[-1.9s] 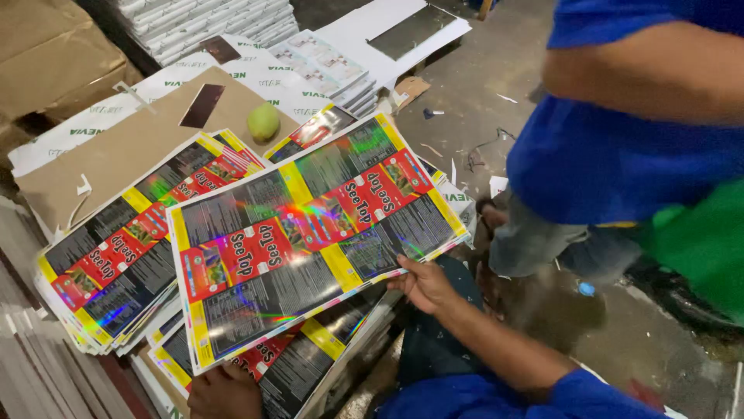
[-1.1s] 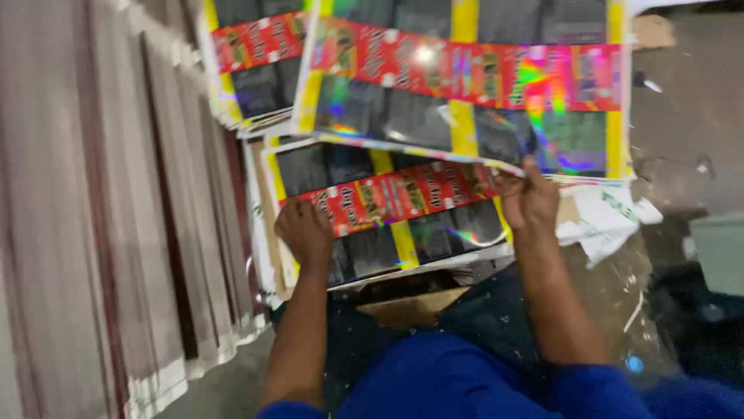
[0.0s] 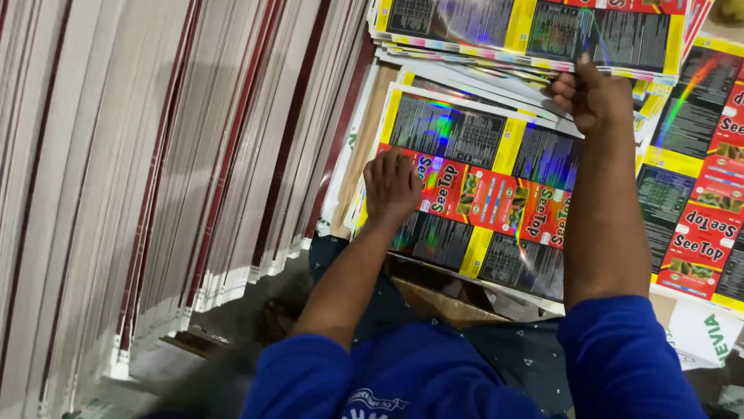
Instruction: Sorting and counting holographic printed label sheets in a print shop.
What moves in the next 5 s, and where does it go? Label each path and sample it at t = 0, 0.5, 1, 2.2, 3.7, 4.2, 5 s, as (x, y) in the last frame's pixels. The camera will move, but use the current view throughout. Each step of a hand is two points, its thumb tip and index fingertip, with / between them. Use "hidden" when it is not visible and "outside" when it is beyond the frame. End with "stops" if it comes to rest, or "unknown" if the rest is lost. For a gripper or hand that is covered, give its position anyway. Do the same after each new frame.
bunch of holographic SeeTop label sheets: (529, 12) hidden hidden hidden (564, 8) hidden hidden
bunch of holographic SeeTop label sheets: (494, 200) (494, 200) (494, 200) (600, 212) (505, 178) (589, 147) (500, 182)
right hand: (585, 57)/(575, 67) (528, 196)/(528, 196) (489, 251)/(481, 230) (608, 223)/(602, 212) (497, 251)/(488, 234) (564, 235)/(563, 222) (502, 252)/(489, 229)

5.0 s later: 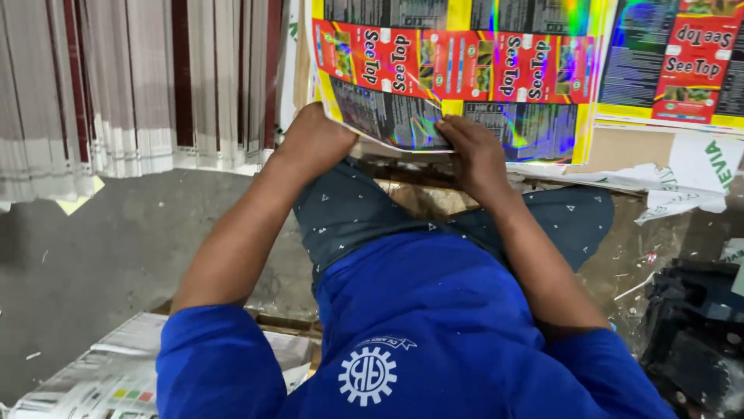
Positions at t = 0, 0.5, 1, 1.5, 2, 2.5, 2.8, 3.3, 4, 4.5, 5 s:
bunch of holographic SeeTop label sheets: (456, 64) (452, 61) (582, 76) (595, 82) (610, 82) (451, 74) (597, 84) (626, 109) (598, 116) (460, 87) (608, 84)
left hand: (350, 127)/(357, 121) (381, 115)/(384, 103) (353, 153)/(343, 117) (338, 146)/(342, 125) (350, 146)/(338, 143) (342, 138)/(338, 132) (363, 150)/(351, 117) (341, 150)/(347, 135) (345, 151)/(334, 147) (356, 120)/(359, 102) (357, 162)/(358, 126)
right hand: (454, 149)/(440, 123) (451, 141)/(448, 116) (572, 98)/(569, 92) (614, 98)/(607, 90) (583, 128)/(588, 125) (458, 141)/(452, 120) (592, 92)/(604, 83) (670, 103)/(659, 90) (587, 120)/(596, 126) (465, 129)/(458, 108) (592, 101)/(592, 94)

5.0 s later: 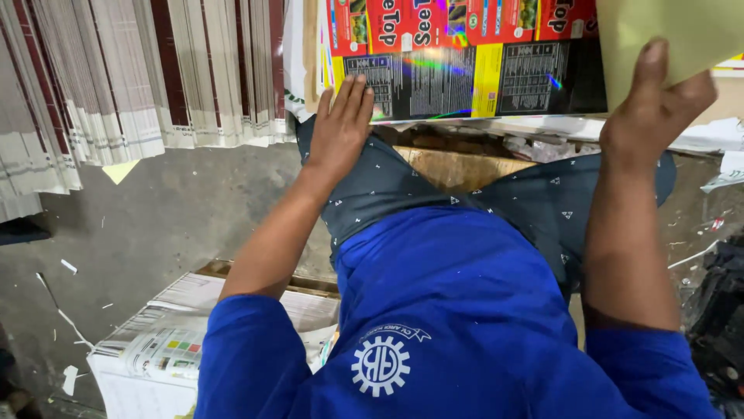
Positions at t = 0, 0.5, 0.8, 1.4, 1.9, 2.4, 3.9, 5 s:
bunch of holographic SeeTop label sheets: (668, 29) (487, 16) (507, 2) outside (493, 19) (487, 27) (504, 29) (588, 5)
left hand: (368, 131)/(367, 92) (356, 119)/(364, 105) (337, 77)/(315, 44) (383, 104)/(366, 60) (323, 102)/(344, 98) (310, 99)/(340, 106) (329, 119)/(341, 115) (369, 109)/(347, 58)
right hand: (645, 52)/(646, 43) (472, 127)/(461, 93) (541, 83)/(538, 66) (560, 106)/(555, 88) (481, 141)/(484, 91) (509, 97)/(502, 83) (551, 62)/(540, 81) (587, 53)/(583, 41)

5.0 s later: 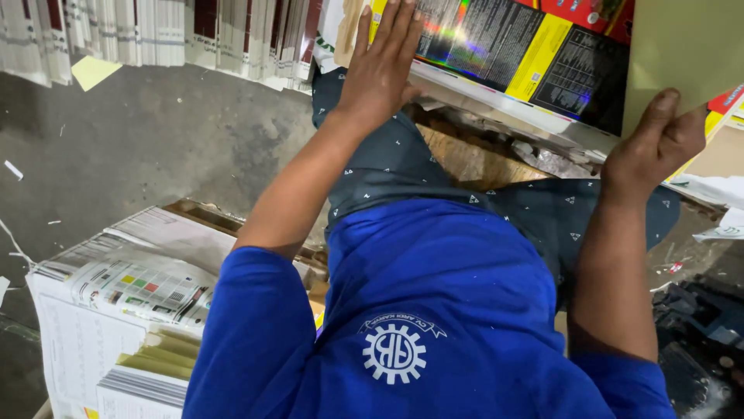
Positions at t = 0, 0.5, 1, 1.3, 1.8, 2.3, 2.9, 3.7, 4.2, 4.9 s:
bunch of holographic SeeTop label sheets: (686, 41) (683, 47) (719, 62) (721, 75) (567, 41) (623, 56) (603, 44) (520, 105) (525, 113) (601, 91)
left hand: (417, 81)/(416, 18) (413, 69)/(422, 18) (420, 66)/(424, 41) (416, 108)/(426, 90) (431, 92)/(441, 78) (459, 61)/(456, 31) (414, 90)/(424, 73) (377, 68)/(380, 49) (399, 83)/(402, 61) (388, 24)/outside
right hand: (667, 90)/(664, 77) (653, 98)/(649, 91) (696, 119)/(673, 134) (694, 144)/(683, 138) (541, 128)/(543, 93) (588, 97)/(593, 71) (594, 123)/(594, 90) (575, 190)/(588, 160) (633, 186)/(640, 189) (712, 173)/(737, 164)

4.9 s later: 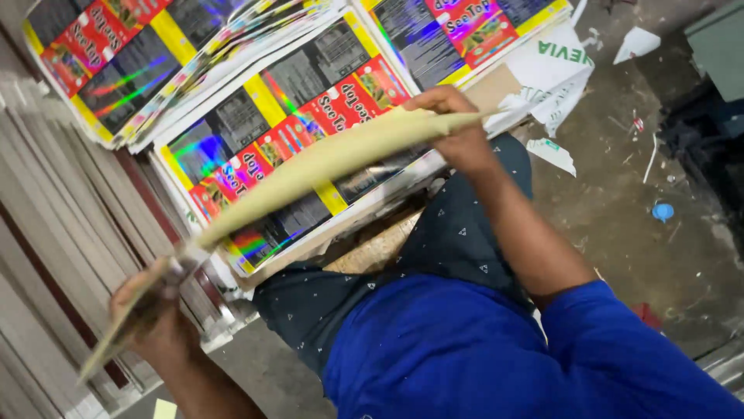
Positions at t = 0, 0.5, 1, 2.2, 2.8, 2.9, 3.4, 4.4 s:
bunch of holographic SeeTop label sheets: (305, 175) (325, 180) (327, 207) outside outside outside hidden hidden
bunch of holographic SeeTop label sheets: (293, 140) (293, 140) (293, 140) (293, 140) (293, 140) (293, 140) (293, 140) (268, 118)
left hand: (174, 284)/(148, 278) (189, 284)/(168, 273) (200, 267)/(188, 261) (196, 172)/(164, 166) (198, 175)/(166, 169) (197, 174)/(164, 169) (189, 170)/(156, 167) (232, 249)/(229, 243)
right hand: (418, 122)/(421, 105) (430, 131)/(424, 123) (432, 146)/(423, 141) outside outside outside (299, 152)/(285, 142) (315, 205)/(284, 182)

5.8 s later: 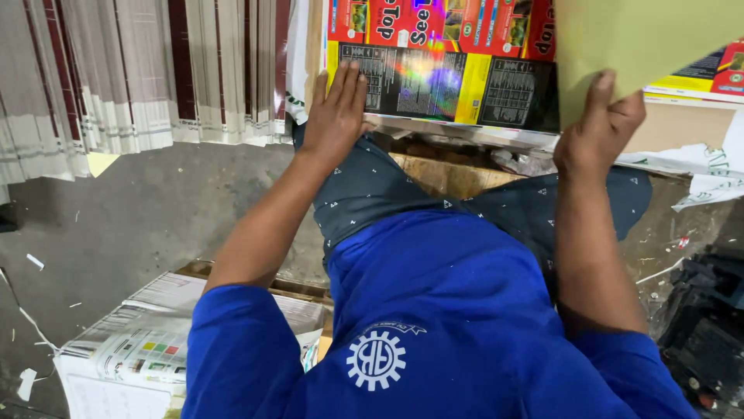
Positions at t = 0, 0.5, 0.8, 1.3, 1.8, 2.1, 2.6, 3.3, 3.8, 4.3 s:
bunch of holographic SeeTop label sheets: (639, 35) (468, 38) (475, 37) (641, 49) (479, 49) (474, 49) (653, 58) (651, 55) (587, 36) (480, 37)
left hand: (366, 119)/(362, 79) (355, 106)/(359, 100) (358, 71)/(337, 35) (348, 106)/(352, 82) (357, 101)/(360, 92) (379, 80)/(374, 71) (365, 114)/(365, 82) (358, 109)/(347, 59) (354, 105)/(353, 98) (365, 89)/(367, 81)
right hand: (603, 73)/(597, 63) (476, 116)/(463, 86) (489, 91)/(486, 66) (620, 69)/(619, 58) (494, 113)/(474, 86) (471, 118)/(461, 88) (666, 57)/(680, 38) (637, 49)/(635, 45) (571, 76)/(574, 58) (471, 114)/(460, 84)

